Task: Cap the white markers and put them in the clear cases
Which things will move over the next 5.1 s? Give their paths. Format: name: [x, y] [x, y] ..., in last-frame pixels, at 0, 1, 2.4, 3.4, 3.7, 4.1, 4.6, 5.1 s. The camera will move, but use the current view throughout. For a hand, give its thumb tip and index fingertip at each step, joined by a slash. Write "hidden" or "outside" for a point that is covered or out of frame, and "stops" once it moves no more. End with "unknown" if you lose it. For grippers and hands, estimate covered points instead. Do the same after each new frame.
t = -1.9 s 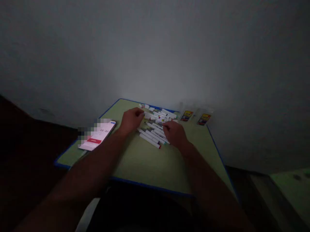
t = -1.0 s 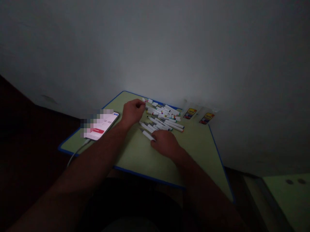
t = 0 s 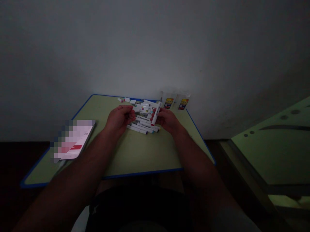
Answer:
white cap with red end: hidden hidden [139, 110] [140, 116] [140, 117] [138, 114] stops
left hand: [132, 109]/[131, 107] [135, 111]/[137, 107] [139, 108]/[140, 108] [140, 115]/[141, 113] [140, 115]/[141, 113] [139, 115]/[139, 113] [138, 113]/[139, 112] [137, 113]/[138, 112]

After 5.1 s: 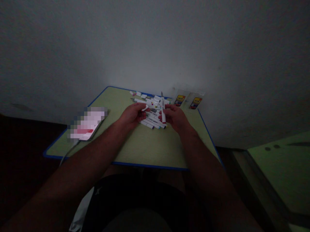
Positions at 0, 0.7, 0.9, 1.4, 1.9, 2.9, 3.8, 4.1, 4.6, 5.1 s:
white marker with red end: [163, 109] [154, 110] [154, 110] [154, 110] [156, 111] [153, 107] [153, 108] [153, 108] [153, 107] [159, 103]
white cap with red end: [145, 108] [138, 101] [139, 101] [143, 103] [147, 105] [138, 104] [137, 103] [138, 104] [137, 103] [143, 102]
left hand: [146, 106]/[147, 105] [142, 103]/[142, 101] [143, 104]/[143, 101] [147, 106]/[147, 103] [151, 109]/[151, 105] [142, 104]/[141, 100] [146, 105]/[142, 101] [148, 108]/[142, 103] [147, 106]/[143, 99] [142, 102]/[140, 99]
right hand: [161, 110]/[163, 107] [158, 115]/[158, 113] [158, 115]/[158, 112] [158, 114]/[157, 111] [160, 114]/[157, 110] [159, 111]/[160, 106] [161, 112]/[160, 109] [161, 112]/[160, 108] [161, 112]/[160, 109] [170, 103]/[171, 103]

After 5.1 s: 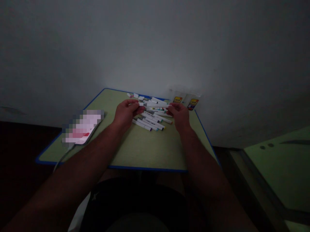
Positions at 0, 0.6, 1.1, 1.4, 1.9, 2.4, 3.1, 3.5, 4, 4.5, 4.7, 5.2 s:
white marker with red end: [157, 105] [157, 104] [155, 105] [156, 104] [149, 106] [144, 106] [148, 111] [156, 115] [167, 106] [188, 93] [202, 87] [208, 85]
white cap with red end: [141, 104] [141, 103] [140, 104] [142, 103] [135, 101] [132, 99] [153, 102] [160, 112] [178, 103] [203, 92] [218, 86] [219, 81]
left hand: [140, 104]/[137, 102] [138, 103]/[138, 101] [138, 104]/[135, 105] [139, 103]/[137, 102] [143, 105]/[142, 103] [144, 106]/[143, 104] [151, 111]/[152, 111] [154, 119]/[156, 117] [147, 112]/[147, 109] [144, 112]/[145, 110] stops
right hand: [167, 105]/[169, 105] [169, 103]/[169, 104] [167, 105]/[168, 106] [168, 106]/[169, 105] [161, 110]/[163, 110] [158, 113]/[159, 114] [160, 109]/[160, 111] [160, 109]/[160, 110] [181, 99]/[181, 100] [207, 89]/[209, 92] [222, 84]/[224, 86] [225, 76]/[229, 77]

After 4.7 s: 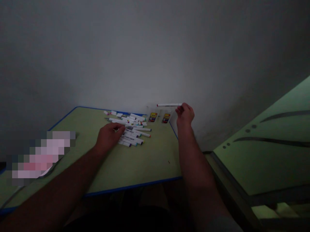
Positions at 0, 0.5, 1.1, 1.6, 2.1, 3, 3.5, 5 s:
white marker with red end: [170, 105] [175, 103] [166, 110] [162, 113] stops
white cap with red end: [180, 104] [181, 101] hidden hidden hidden hidden hidden [164, 107]
right hand: [182, 104]/[184, 104] [184, 97]/[186, 98] [169, 104]/[170, 103] [167, 106]/[167, 106] unknown

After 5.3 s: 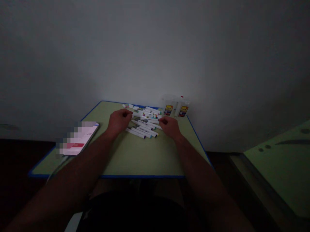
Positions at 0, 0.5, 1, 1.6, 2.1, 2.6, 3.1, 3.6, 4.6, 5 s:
white marker with dark purple end: [139, 132] [139, 132] [140, 133] [139, 132] [140, 132] [147, 123] [153, 123] [159, 118] stops
left hand: [131, 114]/[132, 114] [118, 110]/[120, 108] [117, 109]/[120, 108] [121, 112]/[123, 111] [120, 113]/[123, 112] [123, 115]/[126, 115] [125, 117]/[127, 116] [126, 118]/[128, 118] [148, 117]/[150, 115] [145, 108]/[146, 109]
right hand: [160, 122]/[158, 121] [147, 132]/[145, 131] [141, 141]/[142, 140] [142, 141]/[142, 137] [144, 139]/[142, 134] [150, 130]/[149, 126] [154, 125]/[151, 123] [160, 121]/[158, 119] stops

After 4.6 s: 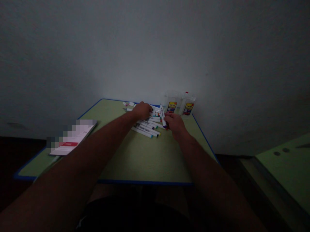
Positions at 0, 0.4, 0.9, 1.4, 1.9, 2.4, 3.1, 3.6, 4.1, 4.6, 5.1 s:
white marker with dark purple end: [163, 116] [162, 117] [161, 118] [161, 117] [162, 116] [162, 117] [169, 113] [171, 112] stops
white cap with blue end: hidden [146, 107] [135, 113] [125, 110] [122, 110] hidden hidden [123, 119] stops
left hand: [149, 116]/[152, 114] [146, 106]/[147, 106] [135, 111]/[135, 110] [125, 107]/[126, 106] [123, 116]/[125, 110] [123, 119]/[125, 117] [125, 118]/[126, 115] [145, 125]/[148, 122] [159, 114]/[160, 115] [162, 118]/[161, 116] [157, 115]/[157, 114]
right hand: [163, 119]/[161, 116] [163, 118]/[161, 115] [161, 119]/[161, 115] [160, 119]/[161, 115] [161, 119]/[160, 116] [161, 121]/[160, 116] [170, 115]/[169, 114] [171, 115]/[170, 115] [171, 115]/[170, 113] stops

